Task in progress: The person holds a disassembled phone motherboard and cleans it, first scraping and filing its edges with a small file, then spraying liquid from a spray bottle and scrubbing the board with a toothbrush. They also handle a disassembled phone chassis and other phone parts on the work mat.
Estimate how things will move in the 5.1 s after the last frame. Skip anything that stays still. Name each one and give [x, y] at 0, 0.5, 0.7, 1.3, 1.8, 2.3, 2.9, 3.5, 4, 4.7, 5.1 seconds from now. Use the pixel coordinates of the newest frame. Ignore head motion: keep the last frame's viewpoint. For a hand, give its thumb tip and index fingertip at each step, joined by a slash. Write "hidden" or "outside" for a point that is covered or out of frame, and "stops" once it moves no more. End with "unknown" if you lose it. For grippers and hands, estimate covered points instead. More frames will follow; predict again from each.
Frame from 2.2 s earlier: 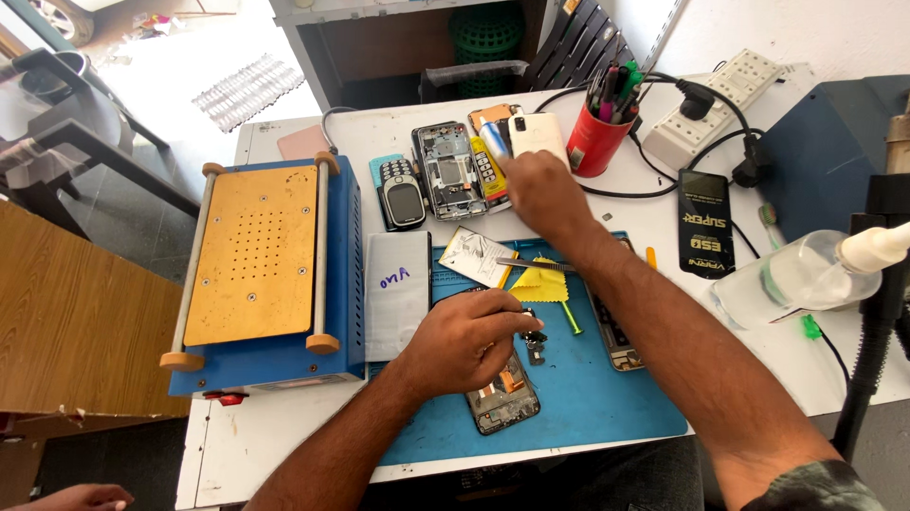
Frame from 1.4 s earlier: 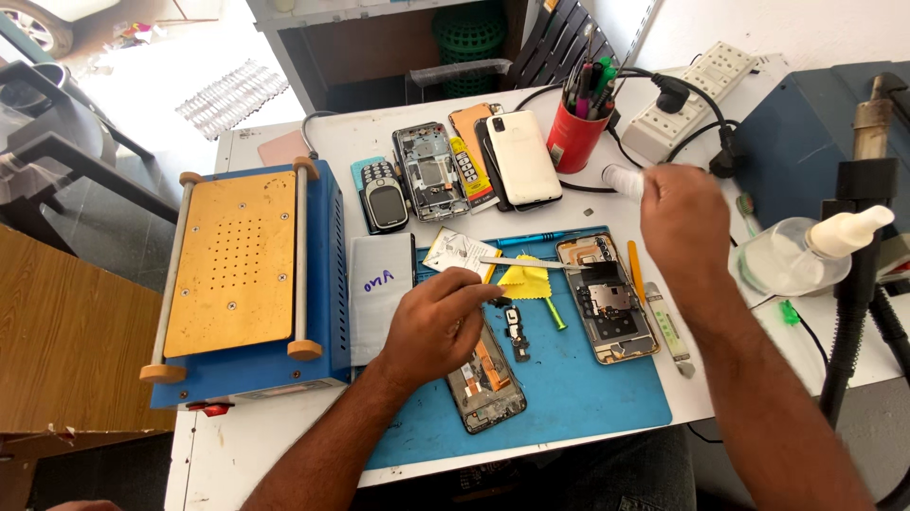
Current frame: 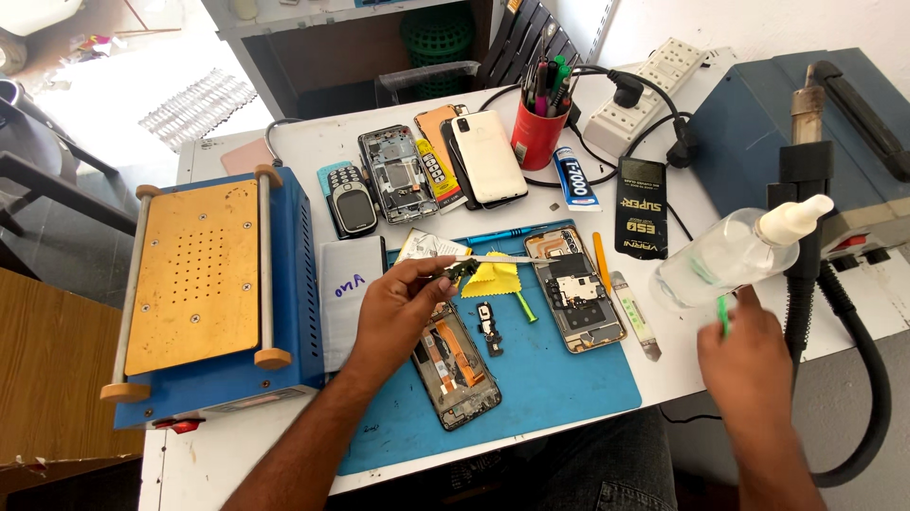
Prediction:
green toothbrush: [722, 309] [763, 372] [527, 311] [487, 245] [482, 253] [488, 241] [477, 262] [477, 258] [488, 245] [479, 249] [472, 272]
small green phone circuit board: [461, 270] [433, 262] [432, 267] [439, 261] [432, 251] [435, 257] [434, 252] stops
left hand: [446, 282]/[453, 260] [433, 280]/[446, 242] [421, 274]/[438, 230] [438, 310]/[437, 220] [431, 299]/[430, 218] [431, 301]/[437, 221] [436, 281]/[441, 225] [425, 263]/[438, 228] [419, 278]/[431, 223] [418, 296]/[429, 220] [425, 278]/[434, 224]
right hand: [720, 331]/[747, 300] [751, 386]/[736, 346] [573, 321]/[548, 297] [512, 254]/[468, 241] [508, 262]/[476, 253] [508, 263]/[481, 251] [507, 262]/[477, 250] [508, 264]/[478, 252] [508, 265]/[479, 251] stops

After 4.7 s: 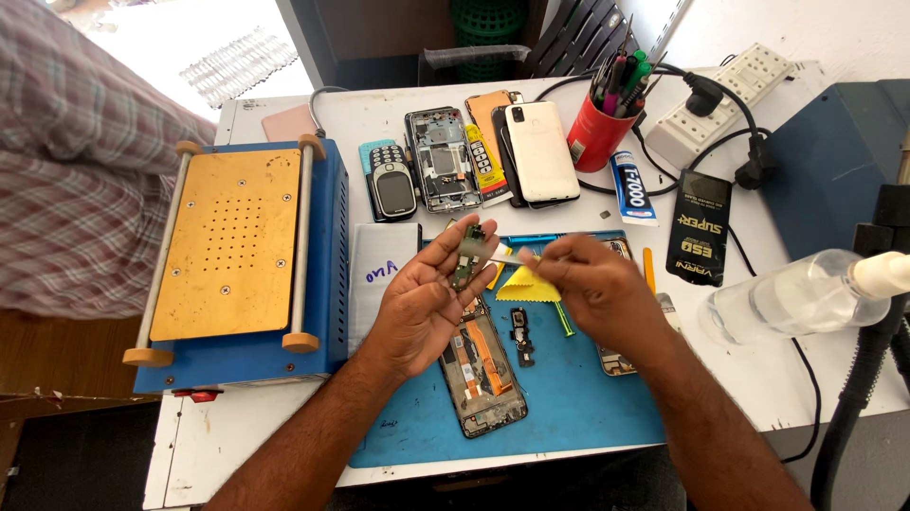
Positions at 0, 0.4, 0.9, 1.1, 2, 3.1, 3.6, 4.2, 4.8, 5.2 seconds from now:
green toothbrush: [526, 260] [514, 284] [551, 256] [529, 286] [528, 294] [525, 257] [509, 272] [507, 282] [505, 282] [542, 245]
small green phone circuit board: [468, 257] [470, 254] [484, 265] [498, 290] [500, 291] [468, 261] [465, 261] [463, 252] [464, 252] [468, 244]
left hand: [453, 301]/[474, 220] [463, 283]/[478, 225] [472, 275]/[491, 239] [485, 284]/[513, 266] [485, 283]/[510, 269] [457, 257]/[475, 232] [445, 256]/[484, 240] [448, 282]/[483, 237] [447, 281]/[481, 236] [447, 269]/[476, 234]
right hand: [545, 280]/[519, 260] [545, 282]/[517, 265] [540, 272]/[536, 236] [518, 293]/[513, 270] [525, 294]/[513, 265] [542, 278]/[509, 245] [535, 288]/[495, 256] [534, 285]/[493, 257] [532, 288]/[491, 259] [550, 263]/[529, 225]

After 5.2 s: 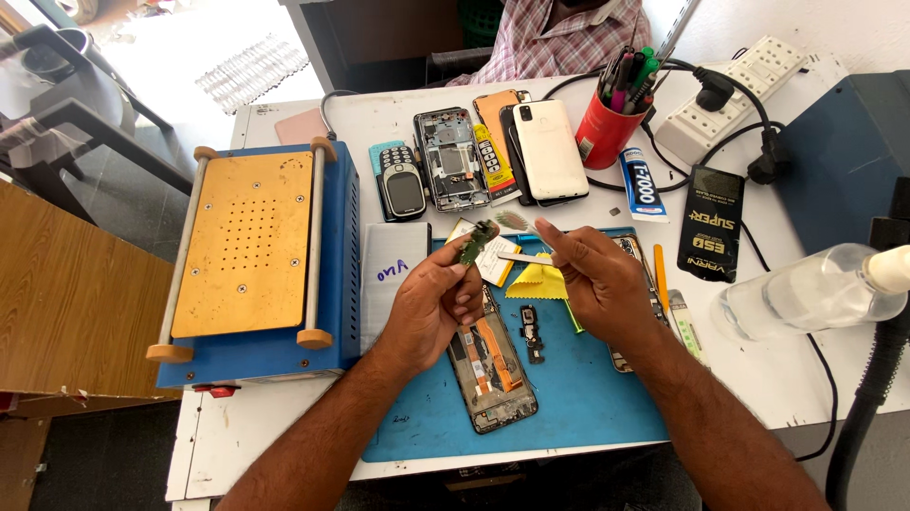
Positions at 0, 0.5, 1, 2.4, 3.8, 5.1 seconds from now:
green toothbrush: [552, 241] [513, 270] [555, 247] [558, 252] [568, 266] [519, 268]
small green phone circuit board: [478, 241] [483, 246] [486, 249] [501, 263] [508, 279] [481, 251]
left hand: [457, 266]/[485, 231] [462, 268]/[486, 235] [462, 258]/[490, 239] [479, 285]/[506, 248] [498, 309]/[521, 253] [475, 266]/[472, 209]
right hand: [560, 259]/[538, 221] [536, 281]/[506, 247] [548, 257]/[541, 219] [541, 263]/[543, 228] [546, 276]/[547, 288] [546, 279]/[506, 247]

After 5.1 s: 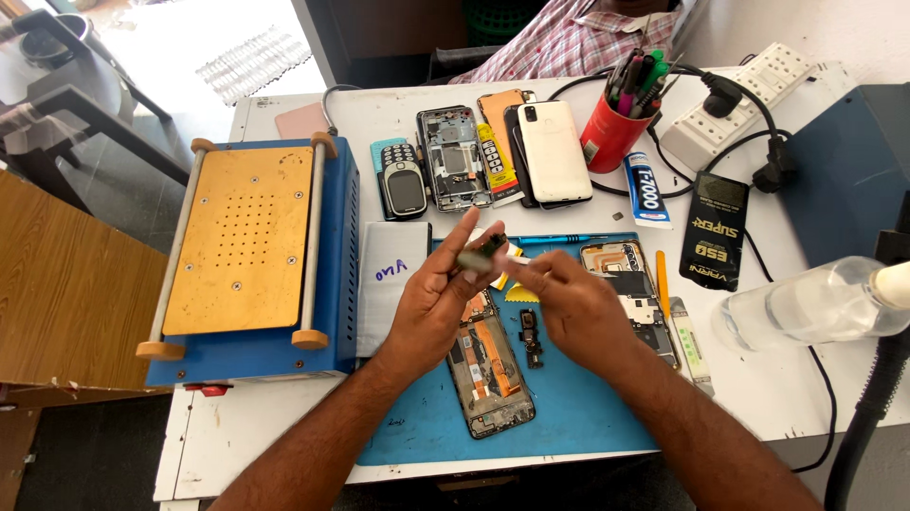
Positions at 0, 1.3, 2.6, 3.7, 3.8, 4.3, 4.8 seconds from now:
green toothbrush: [520, 273] [671, 312] [687, 343] stops
small green phone circuit board: [482, 254] [486, 259] [482, 265] [500, 317] stops
thin flat metal tool: [545, 267] [545, 267] [611, 508] [609, 378] [607, 378] [595, 380] [614, 341]
left hand: [475, 269]/[474, 211] [476, 271]/[489, 245] [476, 271]/[485, 257] [501, 298]/[525, 287] stops
right hand: [547, 283]/[508, 250] [670, 326]/[677, 300] [619, 505]/[626, 510] [545, 354]/[555, 346] [543, 353]/[553, 344] [531, 350]/[539, 345] [554, 341]/[566, 331]

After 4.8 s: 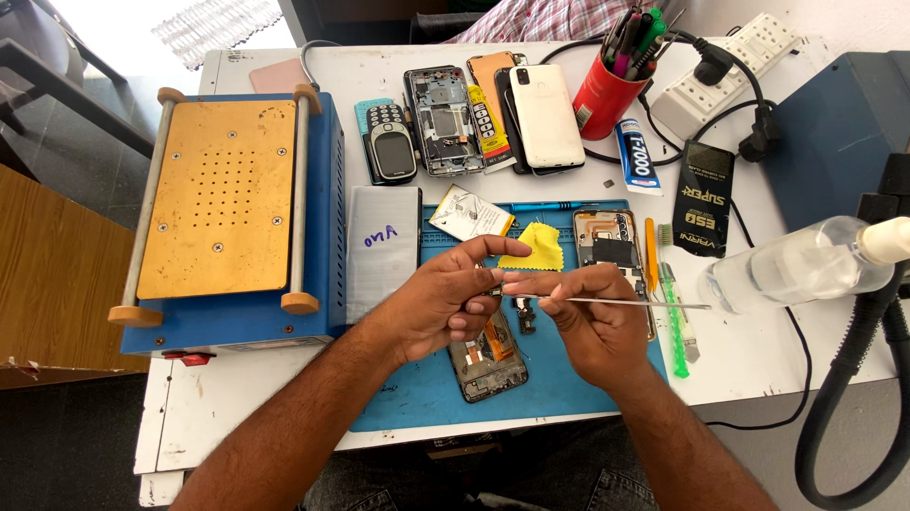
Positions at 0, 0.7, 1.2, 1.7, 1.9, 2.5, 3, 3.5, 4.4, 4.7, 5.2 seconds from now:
green toothbrush: [673, 305] [673, 305] [673, 305] [673, 305] [673, 305] [673, 305] [673, 305] [674, 302] [535, 322] stops
small green phone circuit board: [493, 288] [493, 283] [491, 285] [493, 283] [492, 282] [490, 256] [495, 261] stops
thin flat metal tool: [609, 301] [607, 320] [587, 296] [603, 305] [596, 318] [696, 282] [671, 270] [647, 260] stops
left hand: [498, 263]/[521, 254] [497, 260]/[517, 251] [500, 260]/[517, 254] [498, 262]/[517, 254] [496, 261]/[515, 253] [491, 245]/[503, 231] [494, 256]/[506, 234] [493, 256]/[507, 231] [491, 261]/[521, 244] stops
right hand: [548, 303]/[560, 293] [539, 309]/[546, 298] [534, 298]/[543, 288] [540, 304]/[550, 293] [529, 311]/[535, 298] [684, 312]/[687, 296] [667, 303]/[672, 288] [674, 309]/[684, 289] [544, 357]/[530, 307] [551, 356]/[535, 307] [556, 356]/[537, 307]

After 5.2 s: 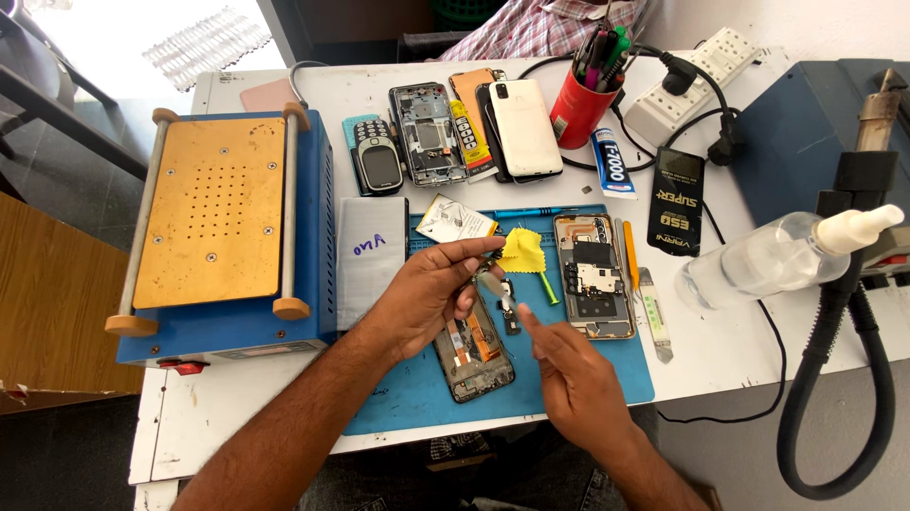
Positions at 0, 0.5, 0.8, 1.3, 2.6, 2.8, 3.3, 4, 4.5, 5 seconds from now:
green toothbrush: [523, 318] [523, 311] [523, 313] [515, 322] [590, 296] [600, 314] [639, 284] [530, 304] [501, 363] [513, 361]
small green phone circuit board: [483, 264] [481, 265] [484, 265] [483, 266] [466, 238] [499, 260] [570, 287] [547, 250] stops
left hand: [473, 258]/[499, 243] [472, 260]/[498, 245] [473, 260]/[498, 245] [473, 260]/[499, 244] [458, 245]/[469, 206] [483, 275]/[490, 214] [497, 282]/[507, 242] [435, 222]/[450, 200] [446, 255]/[423, 272] [453, 248]/[438, 255]
right hand: [541, 352]/[521, 305] [536, 349]/[518, 304] [538, 347]/[522, 303] [534, 351]/[516, 307] [590, 331]/[595, 283] [577, 340]/[590, 289] [590, 285]/[589, 273] [520, 325]/[531, 288] [475, 404]/[511, 337] [477, 404]/[514, 334]

